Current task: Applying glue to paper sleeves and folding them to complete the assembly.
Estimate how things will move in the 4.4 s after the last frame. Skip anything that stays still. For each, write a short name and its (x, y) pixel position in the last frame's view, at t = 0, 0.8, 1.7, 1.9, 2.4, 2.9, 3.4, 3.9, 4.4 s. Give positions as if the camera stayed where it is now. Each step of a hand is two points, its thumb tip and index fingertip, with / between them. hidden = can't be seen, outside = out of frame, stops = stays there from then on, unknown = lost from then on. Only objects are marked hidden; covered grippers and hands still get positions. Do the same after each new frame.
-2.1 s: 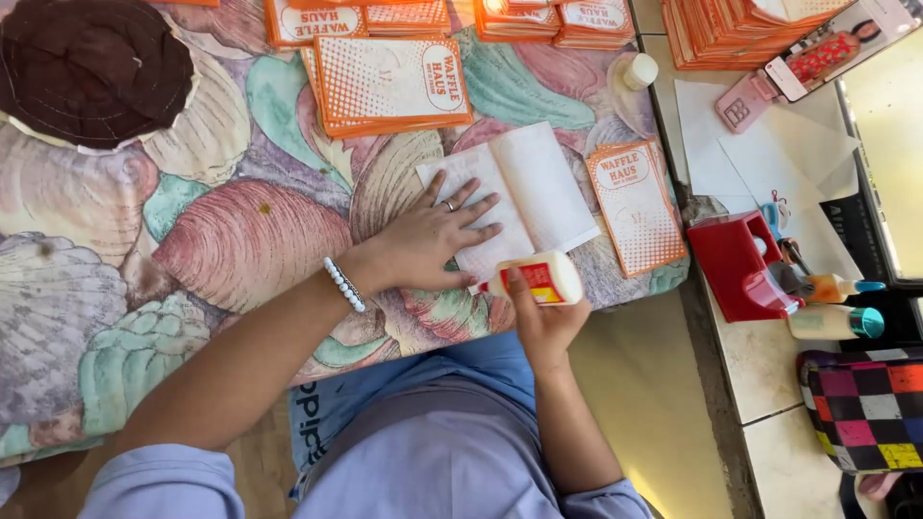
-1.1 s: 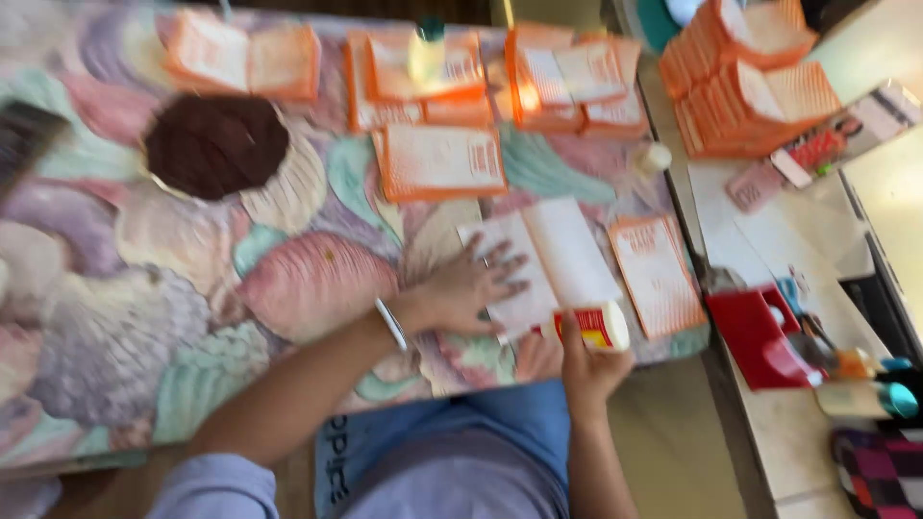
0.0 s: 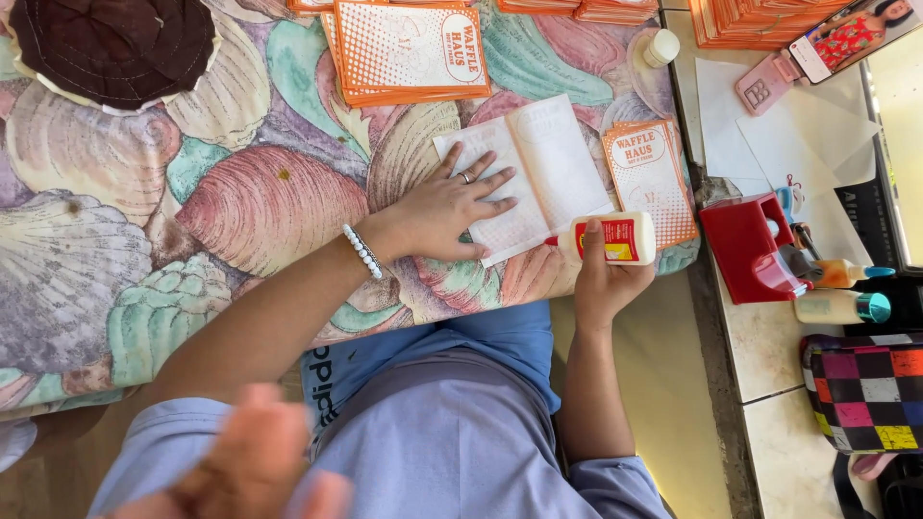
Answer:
white glue bottle with red nozzle: (610, 239) (543, 259) (656, 267) (622, 262) (527, 247) (528, 250) (541, 248) (572, 238) (611, 222)
orange and white paper sleeve: (526, 176) (526, 176) (501, 164) (502, 169) (496, 160) stops
left hand: (484, 254)/(514, 205) (486, 256)/(514, 207) (512, 231)/(524, 200) (483, 236)/(496, 223) (471, 245)/(489, 222) stops
right hand: (591, 223)/(617, 216) (514, 248)/(528, 247) (658, 246)/(664, 249) (611, 250)/(625, 244) (500, 239)/(531, 225) (498, 238)/(524, 227) (510, 239)/(531, 232) (541, 228)/(564, 223) (590, 209)/(613, 205)

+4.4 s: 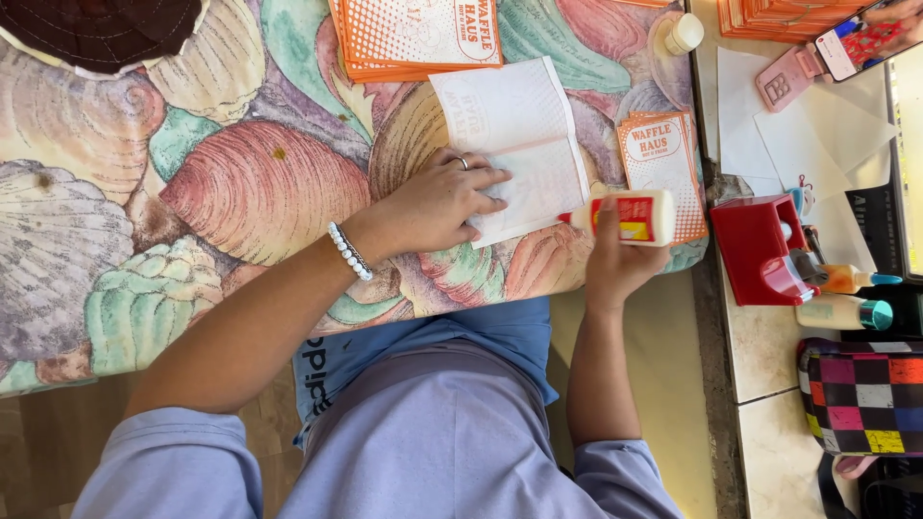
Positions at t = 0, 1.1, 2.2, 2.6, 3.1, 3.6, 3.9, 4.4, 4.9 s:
white glue bottle with red nozzle: (626, 218) (641, 220) (757, 374) (774, 388) stops
orange and white paper sleeve: (511, 146) (511, 146) (506, 143) (523, 188) (513, 186) (539, 227) (543, 244) (545, 261) (554, 261)
left hand: (475, 237)/(499, 210) (474, 238)/(500, 212) (453, 136)/(419, 46) (452, 174)/(495, 113) (492, 168)/(502, 114) (511, 259)/(497, 206) (529, 231)/(525, 207) (525, 255)/(522, 241) (527, 252)/(527, 244)
right hand: (607, 203)/(630, 200) (627, 201)/(649, 199) (778, 356)/(788, 383) (897, 403)/(919, 438) (753, 292)/(774, 290) (564, 214)/(630, 160) (563, 247)/(643, 182) (591, 265)/(687, 206) (611, 258)/(694, 212)

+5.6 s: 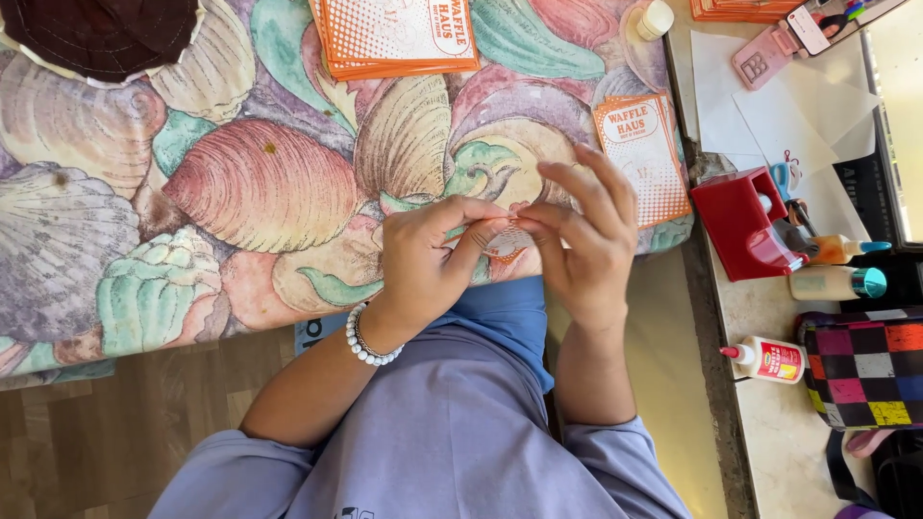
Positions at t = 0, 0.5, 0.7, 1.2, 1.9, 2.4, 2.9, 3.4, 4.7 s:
orange and white paper sleeve: (511, 245) (500, 233) (513, 244) (534, 226) (523, 228) (497, 210) (495, 209) (503, 217) hidden
left hand: (501, 214)/(500, 214) (436, 222)/(444, 195) (509, 220)/(506, 200) (470, 202)/(466, 192) (459, 200)/(459, 197) (465, 253)/(462, 204) (465, 257)/(462, 200) (480, 274)/(464, 217) (640, 153)/(588, 112)
right hand: (515, 213)/(522, 211) (549, 238)/(596, 169) (526, 248)/(552, 173) (595, 218)/(637, 182) (596, 204)/(647, 166) (530, 161)/(537, 138) (537, 182)/(524, 162) (561, 256)/(611, 215) (636, 151)/(681, 125)

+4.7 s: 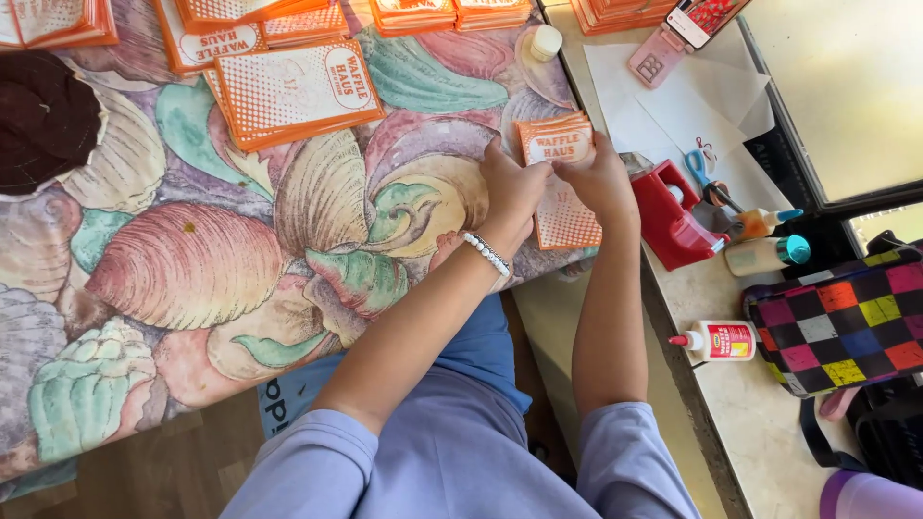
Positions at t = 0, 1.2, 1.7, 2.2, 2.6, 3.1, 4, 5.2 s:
small stack of Waffle Haus sleeves: (561, 173) (544, 139) (541, 141) (470, 116) (525, 136) (533, 148) (528, 146) (443, 70)
left hand: (548, 170)/(497, 140) (510, 164)/(504, 130) (501, 138)/(497, 139) (447, 116)/(446, 112) (504, 153)/(484, 121) (503, 177)/(503, 128) (515, 233)/(490, 114) (271, 162)/(198, 24)
right hand: (550, 168)/(588, 136) (527, 179)/(547, 128) (597, 145)/(574, 133) (671, 140)/(653, 127) (575, 178)/(571, 109) (516, 195)/(540, 143) (522, 165)/(533, 149) (436, 77)/(492, 19)

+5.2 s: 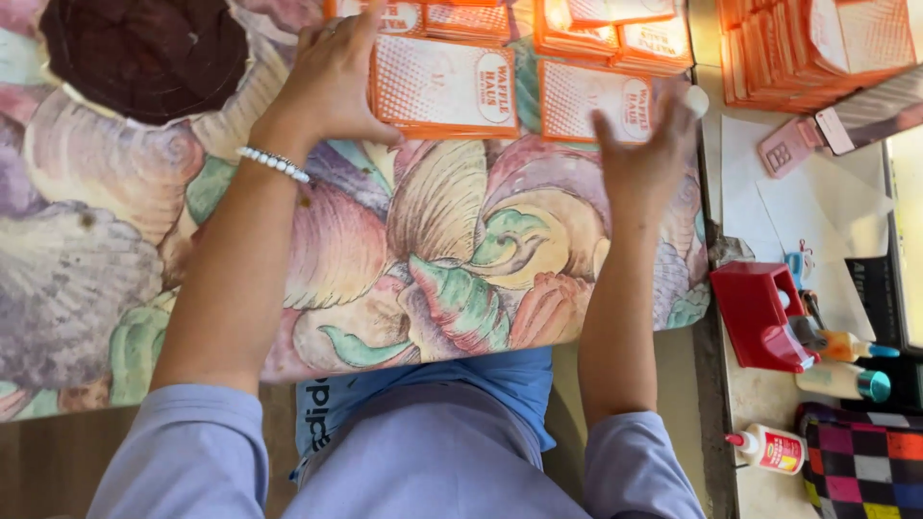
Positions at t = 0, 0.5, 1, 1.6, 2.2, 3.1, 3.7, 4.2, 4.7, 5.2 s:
orange and white paper sleeve: hidden hidden hidden hidden hidden hidden (480, 213) (519, 294) (507, 248) (503, 213)
orange and white paper sleeve: hidden hidden hidden hidden hidden hidden hidden hidden (439, 208) (381, 195)
left hand: (399, 150)/outside (389, 148)/outside (388, 145)/(375, 14) (394, 120)/(383, 31) (390, 119)/(389, 32) (392, 133)/(391, 36) (429, 144)/(397, 7) (464, 230)/(504, 266) (477, 240)/(460, 211) (430, 203)/(404, 179)
right hand: (593, 114)/(680, 76) (431, 126)/(433, 121) (438, 114)/(439, 110) (436, 116)/(438, 114) (434, 117)/(434, 113) (435, 113)/(437, 115) (549, 205)/(540, 209) (572, 349)/(557, 344) (508, 255)/(555, 200) (493, 213)/(501, 200)

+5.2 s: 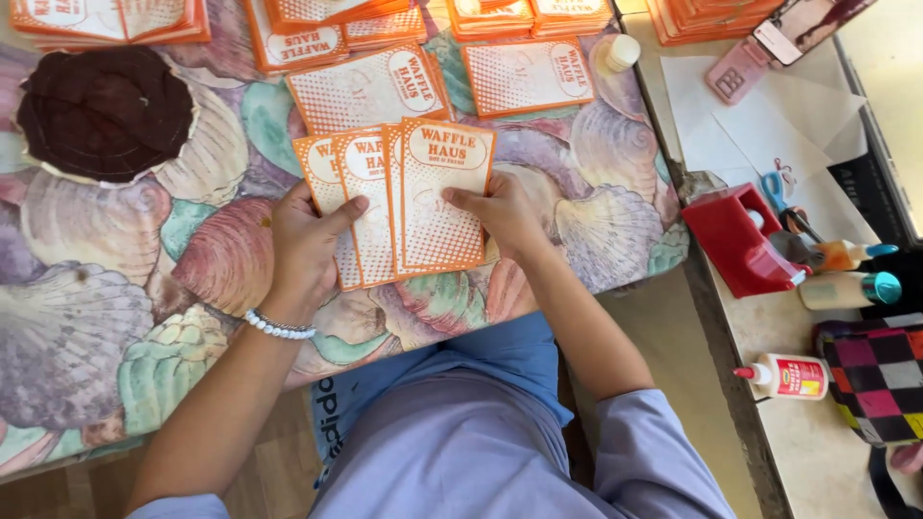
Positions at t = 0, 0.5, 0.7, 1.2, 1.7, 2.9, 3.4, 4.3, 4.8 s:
orange and white paper sleeve: (444, 195) (429, 192) (446, 191) (434, 190) (459, 185) (512, 177) (579, 166) (593, 199) (594, 191)
orange and white paper sleeve: (326, 202) (319, 209) (305, 218) (312, 222) stops
orange and white paper sleeve: (369, 202) (366, 202) (387, 210) (374, 208) (385, 206) (393, 203) stops
orange and white paper sleeve: hidden hidden hidden hidden hidden (457, 191) (475, 183) stops
left hand: (371, 199)/(344, 183) (350, 191)/(321, 180) (306, 209)/(257, 176) (355, 243)/(327, 193) (385, 241)/(375, 186) (439, 256)/(459, 222) (436, 261)/(457, 227) (522, 273)/(546, 237) (525, 262)/(547, 221)
right hand: (435, 196)/(443, 184) (420, 192)/(430, 174) (436, 191)/(446, 178) (431, 188)/(436, 174) (464, 182)/(470, 173) (523, 173)/(530, 169) (578, 165)/(587, 160) (622, 234)/(666, 223) (634, 224)/(644, 233)

